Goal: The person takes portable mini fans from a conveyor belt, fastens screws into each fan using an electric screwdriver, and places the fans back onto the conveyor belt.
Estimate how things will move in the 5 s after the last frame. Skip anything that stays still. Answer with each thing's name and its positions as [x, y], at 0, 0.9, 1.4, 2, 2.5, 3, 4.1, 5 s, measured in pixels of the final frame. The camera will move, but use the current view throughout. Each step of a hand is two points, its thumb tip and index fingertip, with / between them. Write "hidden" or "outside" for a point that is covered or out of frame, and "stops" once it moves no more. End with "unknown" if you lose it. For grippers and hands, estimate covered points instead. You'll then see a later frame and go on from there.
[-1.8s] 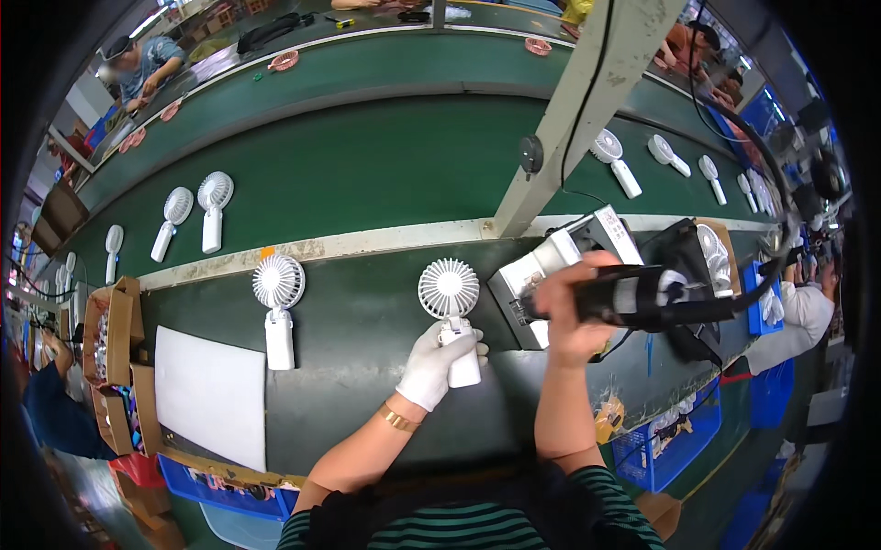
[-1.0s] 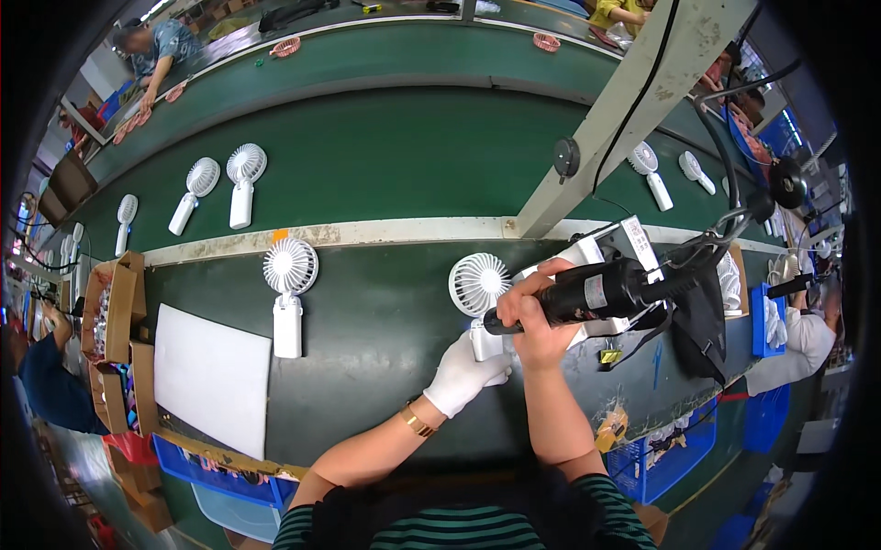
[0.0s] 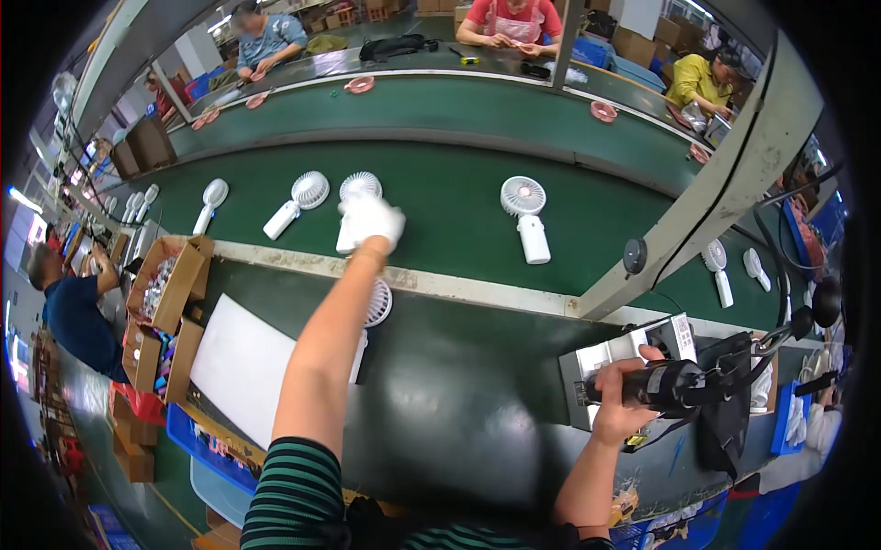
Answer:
black electric screwdriver: [652, 386] [637, 370] [551, 400] [654, 383] [634, 383] [606, 385] [618, 399] [642, 379]
white mini fan: [355, 209] [555, 380] [540, 391] [544, 398] [541, 386] [540, 386] [614, 213] [614, 213]
white mini fan: [299, 203] [299, 203] [299, 203] [299, 203] [299, 203] [299, 203] [393, 212] [498, 324]
left hand: [392, 213]/[368, 200] [535, 397]/[534, 390] [518, 400]/[525, 384] [537, 415]/[533, 392] [542, 421]/[535, 405] [542, 422]/[534, 408] [381, 226]/[364, 213] [476, 347]/[473, 335]
right hand: [604, 368]/[643, 346] [608, 385]/[612, 341] [506, 397]/[525, 384] [610, 369]/[640, 355] [591, 388]/[610, 346] [552, 387]/[575, 361] [561, 383]/[610, 355] [583, 381]/[623, 346]

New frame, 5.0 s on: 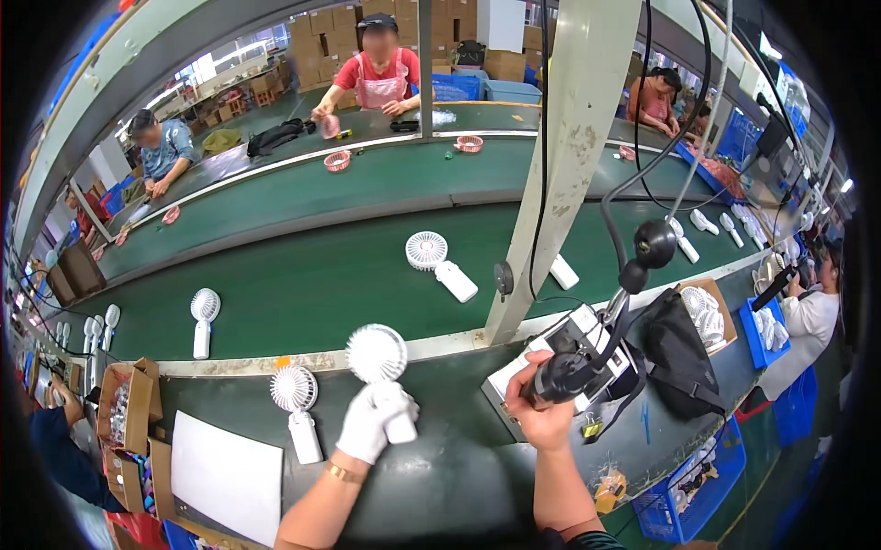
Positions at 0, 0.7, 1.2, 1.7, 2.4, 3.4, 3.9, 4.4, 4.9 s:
black electric screwdriver: [557, 381] [544, 380] [498, 422] [584, 392] [526, 387] [586, 393] [534, 381] [562, 375] [540, 373]
white mini fan: [384, 381] [452, 420] [449, 424] [442, 434] [450, 418] [436, 376] [555, 281] stops
white mini fan: [204, 322] [204, 322] [204, 322] [204, 322] [204, 322] [204, 322] [260, 308] [417, 422] [470, 422]
left hand: [404, 402]/[400, 393] [472, 435]/[470, 428] [462, 437]/[462, 426] [477, 433]/[477, 426] [494, 446]/[488, 435] [473, 403]/[450, 376] [290, 315]/[269, 302] [435, 418]/[436, 411] [473, 433]/[473, 424]
right hand: [502, 401]/[528, 360] [521, 412]/[510, 363] [445, 444]/[463, 407] [537, 391]/[547, 364] [501, 409]/[504, 362] [540, 392]/[565, 357] [487, 402]/[522, 357] [506, 391]/[542, 354] [494, 387]/[516, 352]

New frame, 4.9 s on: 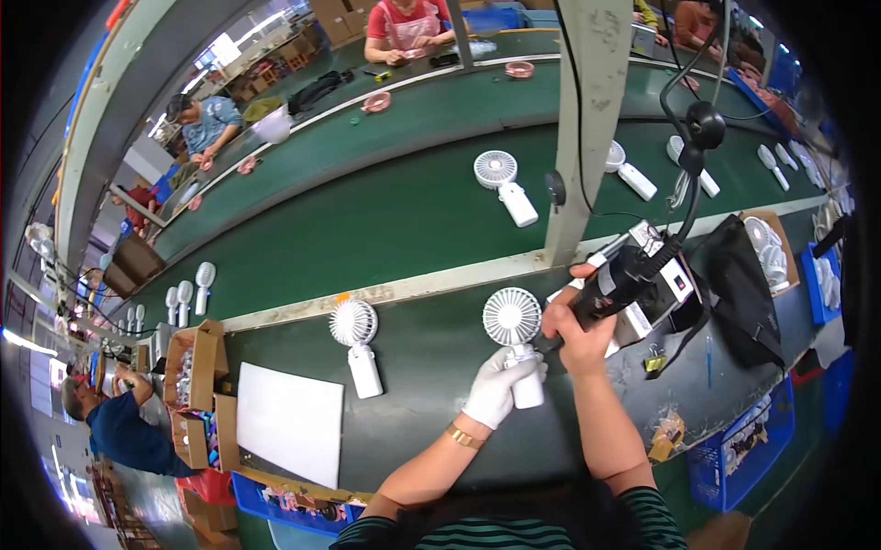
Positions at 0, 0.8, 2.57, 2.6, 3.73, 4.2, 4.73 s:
black electric screwdriver: [600, 296] [495, 341] [638, 319] [635, 315] [608, 297] [491, 361] [614, 319]
white mini fan: [518, 344] [547, 338] [488, 271] [481, 251] [600, 166] stops
white mini fan: [358, 345] [358, 345] [358, 345] [358, 345] [514, 346] [518, 344] [523, 343]
left hand: [533, 363]/[533, 354] [511, 348]/[518, 329] [514, 330]/[492, 303] [499, 309]/[469, 278] [530, 363]/[530, 355] [498, 351]/[505, 333] [531, 371]/[528, 355]
right hand: [552, 310]/[575, 272] [488, 359]/[499, 315] [560, 318]/[594, 289] [562, 316]/[596, 286] [569, 321]/[575, 276] [487, 372]/[496, 331] [555, 319]/[592, 286]

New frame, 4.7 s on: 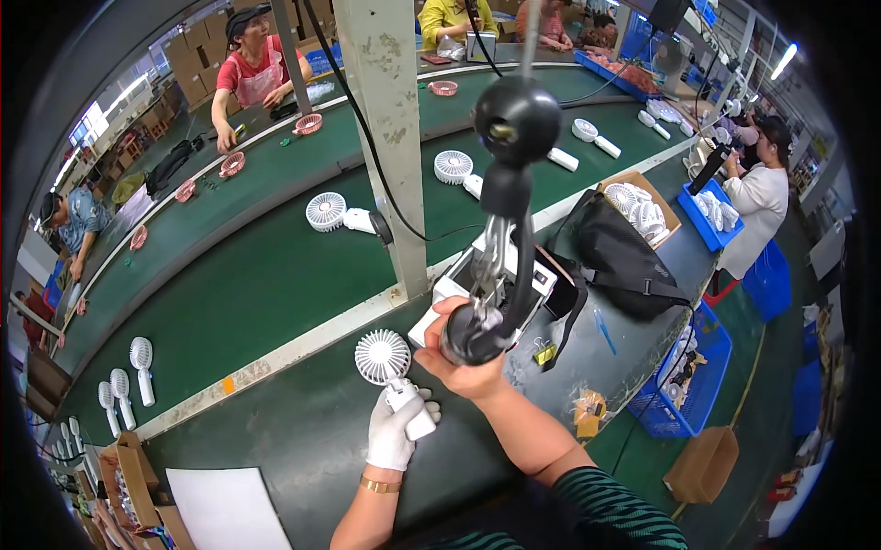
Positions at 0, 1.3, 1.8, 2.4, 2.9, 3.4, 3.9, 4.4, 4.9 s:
black electric screwdriver: [471, 334] [430, 340] [488, 337] [448, 345] [449, 325] [470, 317] [460, 325] [412, 393] [504, 338]
white mini fan: [394, 381] [383, 376] [317, 294] [288, 235] stops
white mini fan: [142, 368] [142, 368] [142, 368] [174, 343] [364, 368] [362, 380] [327, 389] [369, 379] [366, 384]
left hand: [419, 401]/[412, 386] [430, 403]/[420, 394] [348, 340]/[335, 318] [178, 350]/[175, 351] [374, 388]/[373, 378] [417, 398]/[411, 384] [418, 394]/[415, 387] [400, 393]/[402, 374] [421, 394]/[416, 386]
right hand: [410, 353]/[437, 310] [387, 376]/[395, 339] [421, 359]/[453, 305] [399, 366]/[421, 311] [401, 356]/[422, 310] [409, 352]/[424, 317] [420, 359]/[425, 312] [384, 416]/[373, 370] [428, 341]/[439, 320]

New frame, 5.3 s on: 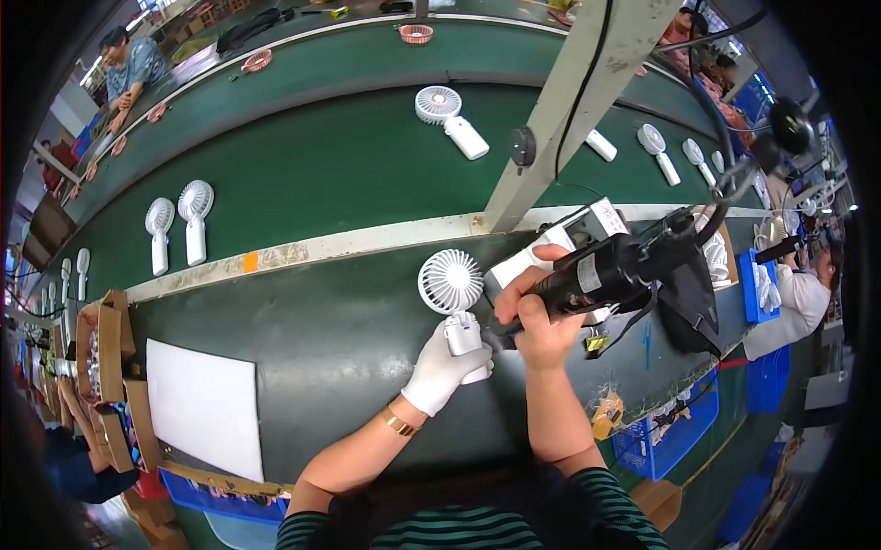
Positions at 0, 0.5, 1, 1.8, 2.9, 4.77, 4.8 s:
black electric screwdriver: [581, 282] [542, 294] [614, 314] [582, 289] [486, 335] [582, 301] [567, 295]
white mini fan: [458, 312] [444, 312] [428, 303] [526, 122] stops
white mini fan: [195, 219] [195, 219] [195, 219] [348, 237] [443, 317] [383, 188] [472, 127]
left hand: [488, 352]/[475, 328] [488, 351]/[478, 334] [470, 339]/[456, 312] [361, 267]/[358, 254] [451, 334]/[453, 321] [377, 225]/[346, 203] [353, 207]/[316, 188]
right hand: [521, 296]/[540, 249] [489, 312]/[501, 269] [559, 311]/[591, 261] [507, 298]/[539, 266] [432, 339]/[448, 309] [503, 302]/[555, 251] [489, 304]/[542, 251]

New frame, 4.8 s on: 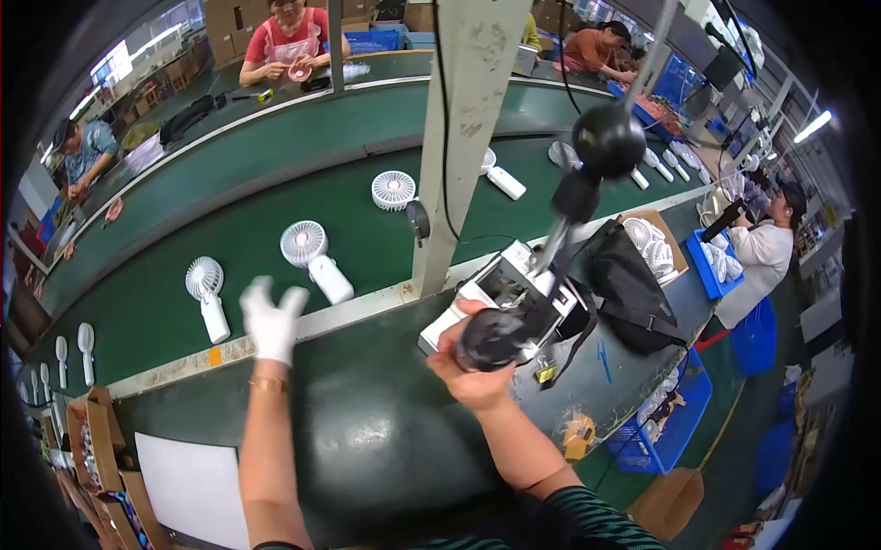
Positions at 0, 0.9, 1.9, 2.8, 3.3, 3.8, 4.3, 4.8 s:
black electric screwdriver: [489, 340] [486, 329] [527, 338] [455, 345] [473, 342] [402, 326] [389, 341] [392, 342]
white mini fan: [208, 296] [390, 383] [390, 383] [393, 374] [374, 365] [301, 216] stops
left hand: [297, 295]/[262, 281] [417, 396]/[414, 390] [421, 395]/[416, 389] [441, 402]/[431, 396] [406, 390]/[388, 367] [363, 356]/[352, 336] [362, 366]/[364, 356] [362, 367]/[366, 355]
right hand: [419, 362]/[458, 306] [442, 360]/[445, 308] [459, 350]/[493, 304] [413, 371]/[422, 332] [407, 372]/[426, 332] [374, 374]/[386, 355] [374, 380]/[385, 366] [376, 381]/[383, 365]

